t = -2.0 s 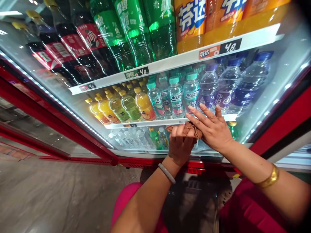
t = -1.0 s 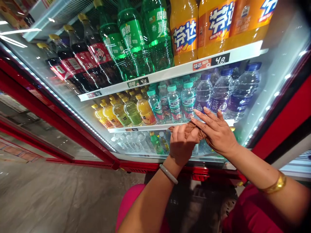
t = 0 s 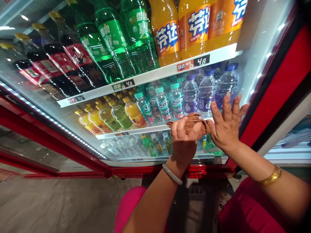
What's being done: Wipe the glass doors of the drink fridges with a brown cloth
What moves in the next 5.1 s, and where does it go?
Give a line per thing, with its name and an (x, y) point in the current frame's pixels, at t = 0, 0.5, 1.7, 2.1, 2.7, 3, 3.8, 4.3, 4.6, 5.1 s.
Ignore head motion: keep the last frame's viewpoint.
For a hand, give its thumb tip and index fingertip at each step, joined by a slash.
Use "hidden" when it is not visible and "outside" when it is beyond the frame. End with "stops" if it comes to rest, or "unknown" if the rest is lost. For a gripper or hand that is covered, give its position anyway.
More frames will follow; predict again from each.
brown cloth: (191, 124) (192, 120) (203, 124) (202, 128) (210, 123) (241, 107) (221, 122) (227, 117) (207, 124) (206, 123)
left hand: (194, 130)/(200, 123) (195, 128)/(202, 123) (203, 130)/(211, 126) (204, 134)/(213, 128) unknown
right hand: (205, 120)/(212, 104) (210, 119)/(212, 104) (216, 119)/(213, 101) (215, 119)/(212, 103) (206, 136)/(212, 120) (231, 120)/(234, 111) (220, 129)/(219, 125) (224, 125)/(223, 119) (206, 132)/(201, 128) (207, 130)/(203, 126)

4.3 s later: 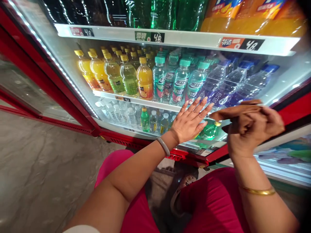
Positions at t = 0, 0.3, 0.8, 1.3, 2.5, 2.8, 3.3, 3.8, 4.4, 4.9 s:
brown cloth: (238, 114) (215, 115) (216, 113) hidden (199, 109) (185, 114) (191, 116) (184, 109) (173, 110) (163, 99)
left hand: (204, 122)/(211, 106) (199, 121)/(210, 106) (189, 115)/(198, 98) (185, 115)/(189, 96) (179, 113)/(183, 96) (173, 113)/(181, 95) (173, 113)/(181, 96) (168, 112)/(175, 95) (159, 111)/(165, 95) (148, 110)/(153, 92)
right hand: (230, 121)/(234, 114) (210, 122)/(208, 117) (213, 120)/(212, 115) unknown

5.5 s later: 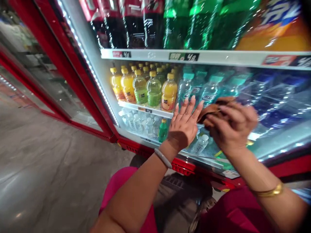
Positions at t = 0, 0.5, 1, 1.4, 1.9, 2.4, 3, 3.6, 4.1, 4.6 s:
brown cloth: (219, 109) (227, 121) (240, 120) (274, 115) (254, 118) (246, 121) (268, 117) outside outside hidden
left hand: (192, 121)/(201, 102) (201, 122)/(213, 105) (208, 124)/(225, 108) (211, 123)/(231, 106) (214, 122)/(235, 103) (218, 123)/(237, 103) (223, 125)/(247, 106) (261, 137)/(298, 124) outside unknown
right hand: (208, 125)/(208, 122) (223, 128)/(226, 124) (237, 128)/(240, 123) (255, 125)/(262, 120) (249, 125)/(256, 119) (248, 129)/(253, 124) (261, 127)/(267, 123) outside outside unknown

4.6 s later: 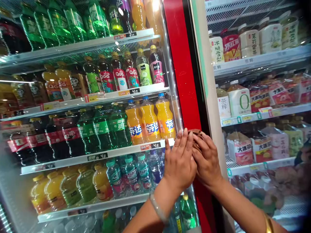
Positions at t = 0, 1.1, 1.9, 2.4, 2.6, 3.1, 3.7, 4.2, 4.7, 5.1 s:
brown cloth: (196, 137) (196, 169) (202, 182) (199, 197) (187, 148) (173, 134) (162, 127) (162, 126) (156, 127) (151, 124)
left hand: (188, 152)/(191, 130) (188, 174)/(183, 154) (196, 211)/(193, 189) (203, 227)/(200, 201) (191, 183)/(184, 161) (174, 159)/(168, 140) (153, 136)/(151, 121) (149, 134)/(144, 116) (143, 128)/(136, 109) (132, 130)/(126, 113)
right hand: (191, 148)/(187, 138) (192, 175)/(187, 173) (198, 196)/(193, 195) (202, 204)/(197, 197) (187, 164)/(184, 156) (178, 149)/(175, 140) (169, 139)/(162, 133) (160, 134)/(157, 131) (154, 131)/(148, 128) (149, 129)/(144, 125)

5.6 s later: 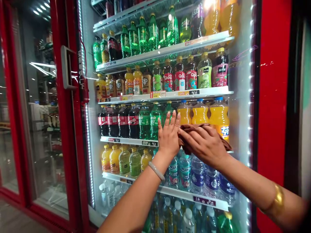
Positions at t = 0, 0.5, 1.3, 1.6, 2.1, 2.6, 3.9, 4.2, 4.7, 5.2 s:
brown cloth: (197, 135) (182, 130) (182, 129) (177, 104) (172, 119) (161, 129) (155, 115) (156, 134) (147, 132) (141, 128)
left hand: (178, 129)/(179, 113) (166, 132)/(167, 117) (162, 135)/(163, 121) (160, 135)/(159, 121) (156, 136)/(158, 124) (149, 134)/(147, 121) (139, 135)/(136, 122) (136, 134)/(132, 121) (135, 135)/(134, 123) (131, 137)/(132, 125)
right hand: (190, 135)/(183, 126) (172, 134)/(169, 129) (171, 133)/(169, 129) (169, 114)/(171, 109) (165, 127)/(165, 123) (152, 133)/(153, 130) (147, 126)/(149, 123) (147, 141)/(145, 136) (141, 135)/(140, 132) (136, 134)/(136, 131)

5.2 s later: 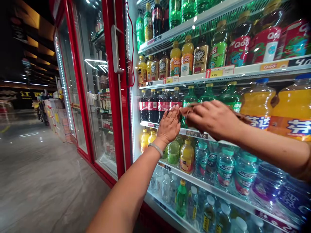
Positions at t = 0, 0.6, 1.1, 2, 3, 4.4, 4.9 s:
brown cloth: (199, 111) (184, 89) (182, 111) (180, 119) (183, 114) hidden hidden
left hand: (178, 122)/(180, 109) (178, 122)/(180, 110) (177, 121)/(179, 109) (174, 119)/(171, 106) (174, 121)/(171, 108) (165, 116)/(170, 110) (158, 93)/(161, 84)
right hand: (192, 119)/(190, 115) (189, 87)/(185, 73) (180, 127)/(176, 116) (179, 130)/(179, 127) (184, 126)/(180, 122) unknown

